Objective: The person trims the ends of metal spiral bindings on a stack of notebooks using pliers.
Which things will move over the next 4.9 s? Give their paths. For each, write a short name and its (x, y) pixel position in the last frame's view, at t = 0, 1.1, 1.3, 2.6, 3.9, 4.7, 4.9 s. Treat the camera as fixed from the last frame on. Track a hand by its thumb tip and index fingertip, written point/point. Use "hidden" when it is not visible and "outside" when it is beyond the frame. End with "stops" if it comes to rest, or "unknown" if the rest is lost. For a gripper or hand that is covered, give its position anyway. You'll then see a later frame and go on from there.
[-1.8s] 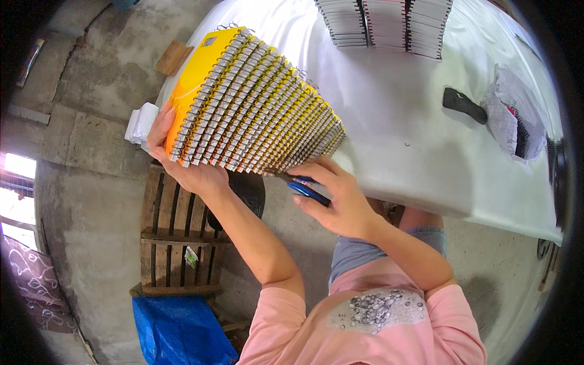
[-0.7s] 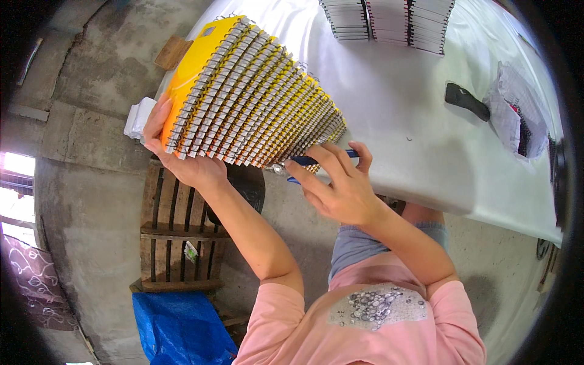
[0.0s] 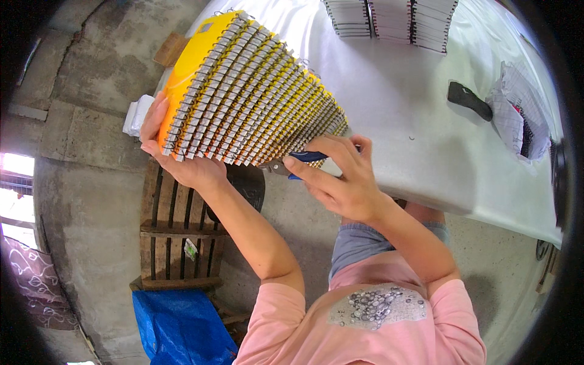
blue-handled pliers: (299, 164) (297, 182) (294, 190) (303, 181) (311, 180) (311, 193) (314, 184)
right hand: (309, 179)/(291, 168) (298, 195)/(285, 174) (294, 200)/(287, 173) (305, 196)/(295, 172) (312, 196)/(304, 170) (305, 201)/(298, 178) (313, 197)/(307, 170)

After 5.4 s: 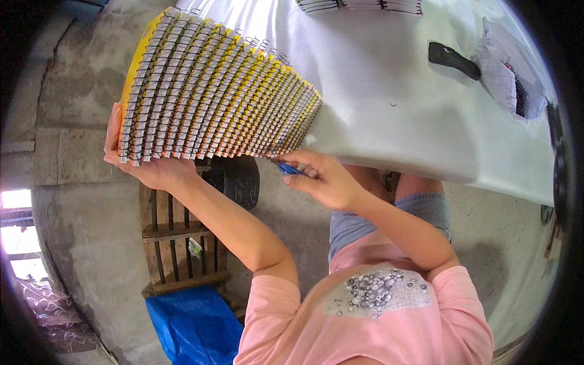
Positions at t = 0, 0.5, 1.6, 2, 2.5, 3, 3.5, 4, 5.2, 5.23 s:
blue-handled pliers: (291, 170) (294, 171) (304, 168) (301, 161) (299, 161) (312, 157) (306, 161) (310, 164) stops
right hand: (290, 184)/(280, 164) (292, 181)/(284, 158) (306, 184)/(299, 158) (306, 177)/(295, 156) (301, 172)/(290, 158) (313, 172)/(299, 151) (308, 175)/(295, 155) (311, 179)/(302, 156) (315, 177)/(303, 155) (315, 177)/(303, 155)

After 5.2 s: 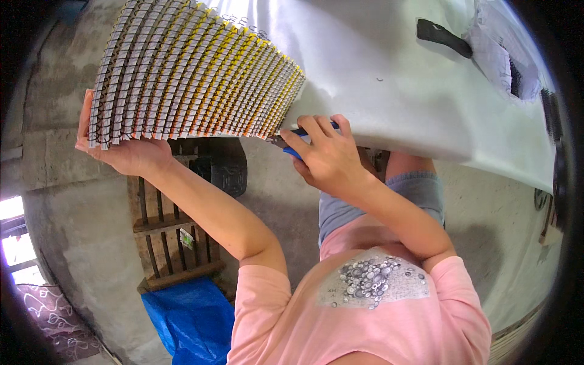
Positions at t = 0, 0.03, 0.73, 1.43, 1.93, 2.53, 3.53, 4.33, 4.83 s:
right hand: (300, 157)/(287, 134) (301, 157)/(287, 134) (296, 164)/(293, 151) (306, 156)/(296, 137) (303, 154)/(292, 137) (305, 148)/(294, 138) (305, 153)/(301, 140) (307, 145)/(297, 135) (304, 144)/(294, 135)

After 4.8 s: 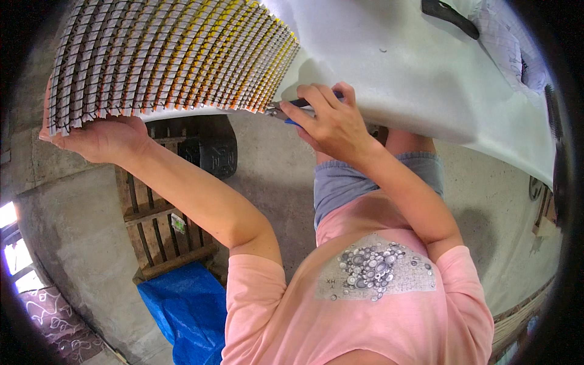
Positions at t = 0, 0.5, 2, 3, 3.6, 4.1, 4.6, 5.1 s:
stack of yellow spiral notebooks: (164, 55) (167, 54) (209, 24) (263, 4) (274, 8) (278, 5) (255, 12) (228, 46)
blue-handled pliers: (294, 111) (293, 111) (392, 51) stops
left hand: (46, 138)/(53, 89) (44, 141)/(55, 86) (200, 53)/(220, 35) (235, 98)/(197, 104) (255, 112)/(240, 99) (253, 141)/(226, 123) (190, 60)/(211, 40) (163, 104)/(178, 73)
right hand: (300, 119)/(290, 109) (302, 120)/(295, 111) (315, 41)/(301, 51) (301, 21)/(285, 23) (320, 97)/(301, 50) (348, 61)/(331, 48) outside (247, 83)/outside

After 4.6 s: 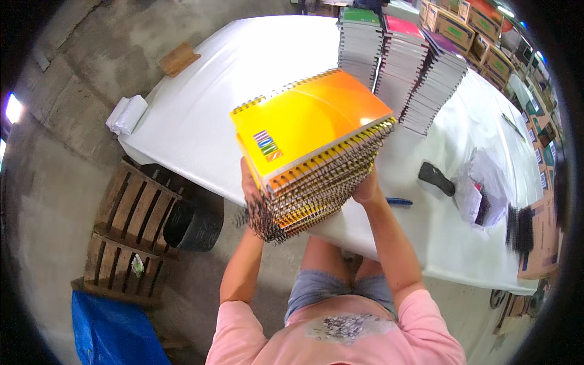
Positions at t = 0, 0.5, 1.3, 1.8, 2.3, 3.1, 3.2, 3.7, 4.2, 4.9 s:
stack of yellow spiral notebooks: (310, 151) (274, 158) (297, 156) (287, 165) (275, 158) (247, 146) (236, 147) (261, 155) (269, 155) (283, 183)
left hand: (249, 159)/(266, 150) (204, 175)/(225, 156) (196, 146)/(213, 123) unknown
right hand: (364, 146)/(338, 135) (311, 222)/(333, 161) (407, 121)/(346, 62) (376, 152)/(324, 114) (353, 150)/(318, 137) (363, 162)/(354, 141) (340, 192)/(343, 169) (316, 207)/(342, 185) (328, 199)/(355, 182) (385, 203)/(408, 172)

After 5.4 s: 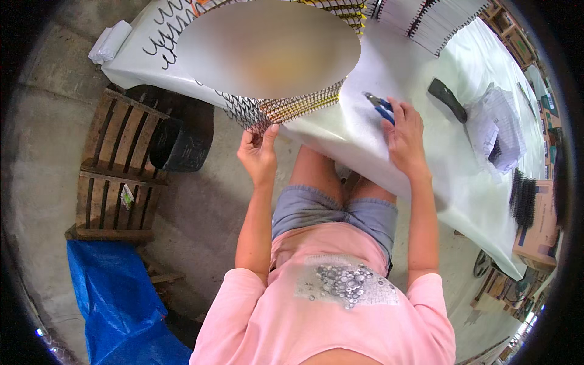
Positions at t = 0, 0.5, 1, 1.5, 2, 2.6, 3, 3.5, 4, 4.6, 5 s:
blue-handled pliers: (382, 108) (300, 146) (298, 140) (296, 143) (295, 137) (300, 138) (295, 136) (301, 136) (295, 136) stops
left hand: (273, 126)/(269, 124) (264, 129)/(266, 128) (263, 128)/(265, 128) (262, 129)/(264, 128) (263, 132)/(263, 130) (242, 140)/(258, 130) (256, 128)/(257, 124) (260, 131)/(260, 125) (252, 133)/(255, 126) (247, 126)/(252, 117) (249, 123)/(252, 121)
right hand: (383, 123)/(390, 99) (309, 162)/(309, 132) (305, 156)/(307, 128) (302, 162)/(307, 140) (299, 149)/(304, 122) (305, 149)/(310, 121) (301, 149)/(304, 121) (305, 149)/(309, 120) (301, 148)/(301, 125) (298, 147)/(302, 114) (298, 150)/(299, 122)

